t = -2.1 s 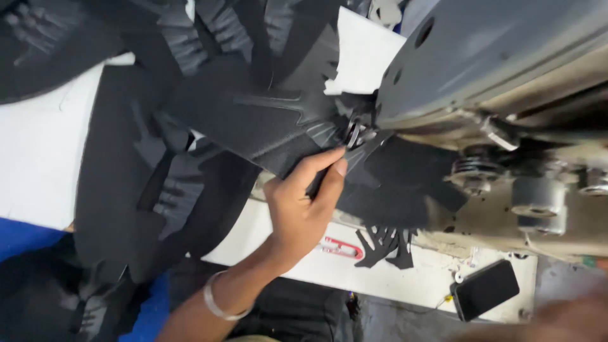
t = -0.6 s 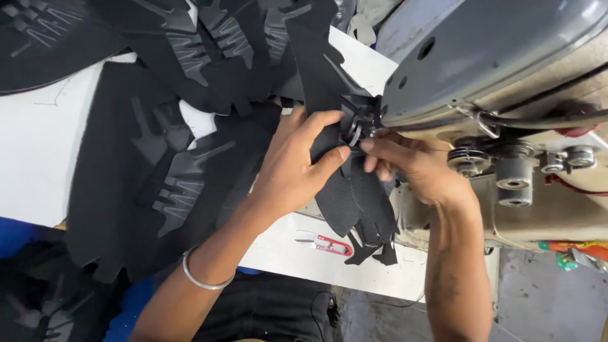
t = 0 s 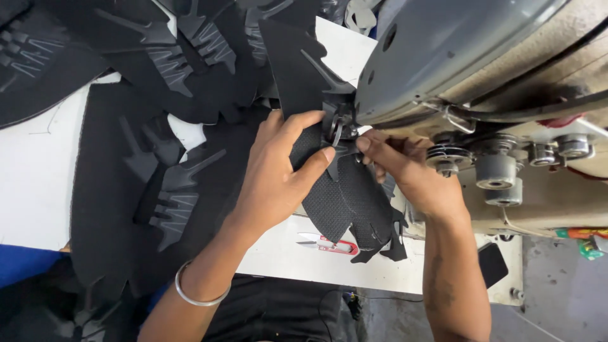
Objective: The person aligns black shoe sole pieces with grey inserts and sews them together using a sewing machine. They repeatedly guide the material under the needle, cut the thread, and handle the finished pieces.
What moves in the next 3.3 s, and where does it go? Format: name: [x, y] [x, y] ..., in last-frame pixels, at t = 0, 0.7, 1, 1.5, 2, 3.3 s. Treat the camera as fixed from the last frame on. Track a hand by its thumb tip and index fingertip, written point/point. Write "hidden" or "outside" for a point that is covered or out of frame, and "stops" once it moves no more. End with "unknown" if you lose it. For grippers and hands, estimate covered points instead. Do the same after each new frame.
right hand: [365, 143]/[366, 145] [356, 140]/[358, 151] [367, 136]/[373, 150] [357, 145]/[363, 149] [353, 145]/[363, 151] [352, 148]/[361, 114]

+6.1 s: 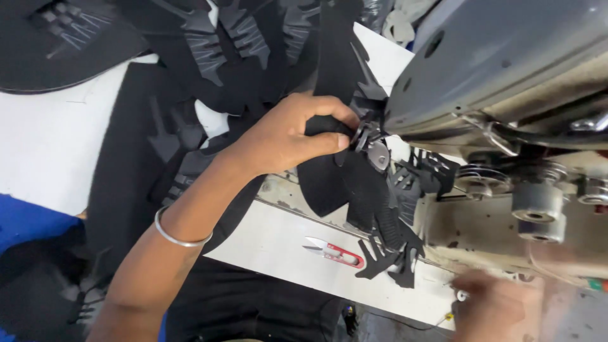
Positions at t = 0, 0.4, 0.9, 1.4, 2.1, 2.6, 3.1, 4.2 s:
black shoe upper with grey trim: [353, 147] [354, 142] [350, 138] [336, 136] [355, 131] [362, 127] [317, 100] [317, 100]
black shoe upper with grey trim: [161, 171] [161, 171] [161, 171] [161, 171] [161, 171] [161, 171] [168, 178] [107, 214]
left hand: [345, 145]/[355, 129] [343, 141]/[357, 124] [346, 134]/[358, 119] [365, 163]/[358, 152] [343, 136]/[352, 107] [350, 119]/[378, 103] [149, 191]/[93, 169] [134, 211]/[102, 193]
right hand: [469, 323]/[472, 271] [380, 212]/[417, 175] [384, 200]/[423, 161] [439, 160]/[463, 128] [399, 182]/[408, 163] [387, 194]/[403, 183] [433, 252]/[435, 247] [429, 251]/[439, 248]

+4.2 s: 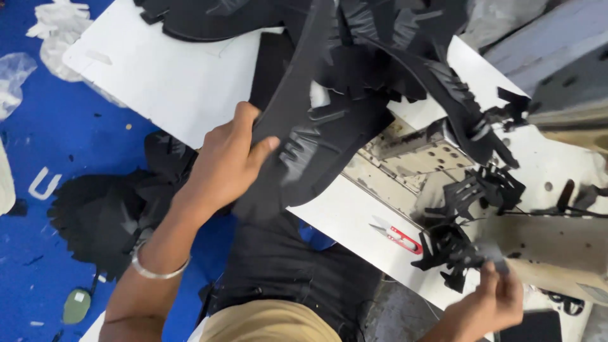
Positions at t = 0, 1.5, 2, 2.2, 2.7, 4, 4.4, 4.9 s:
black shoe upper with grey trim: [285, 133] [304, 168] [276, 162] [276, 165] [268, 162] [278, 160] [274, 165] [356, 212]
grey slotted insert: [475, 258] [455, 271] [408, 233] [342, 196] [283, 165] [281, 164] [290, 170] [342, 231]
left hand: [271, 144]/[250, 120] [265, 156]/[263, 113] [264, 160]/[267, 135] [263, 155]/[261, 150] [258, 146]/[255, 142] [259, 155]/[251, 143] [261, 164]/[259, 150] [318, 219]/[319, 202]
right hand: [491, 270]/[503, 270] [476, 283]/[484, 273] [425, 241]/[432, 235] [363, 189]/[360, 183] [300, 150]/[298, 148] [324, 165]/[328, 172] [333, 168]/[346, 153] [371, 242]/[380, 212]

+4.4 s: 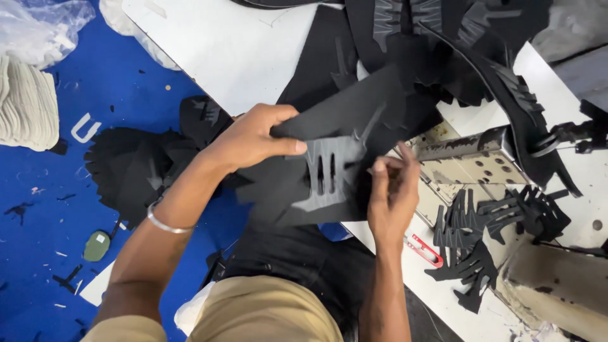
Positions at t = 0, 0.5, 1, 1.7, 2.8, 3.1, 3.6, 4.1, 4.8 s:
black shoe upper with grey trim: [328, 157] [397, 218] [434, 224] [411, 212] [428, 223] [450, 236] [490, 235] [481, 212] [486, 173]
grey slotted insert: [331, 160] [384, 235] [422, 242] [409, 228] [407, 241] [427, 250] [474, 248] [476, 213] [504, 172]
left hand: [303, 150]/[301, 134] [366, 221]/[366, 201] [401, 232]/[413, 189] [391, 225]/[406, 180] [394, 233]/[402, 192] [436, 243]/[454, 185] [507, 239]/[512, 234] [514, 203]/[511, 205] [530, 162]/[538, 156]
right hand: [377, 164]/[393, 149] [412, 250]/[426, 219] [435, 248]/[469, 217] [427, 235]/[451, 206] [412, 253]/[453, 221] [427, 265]/[476, 235] [473, 266]/[523, 239] [479, 234]/[531, 213] [521, 188]/[562, 175]

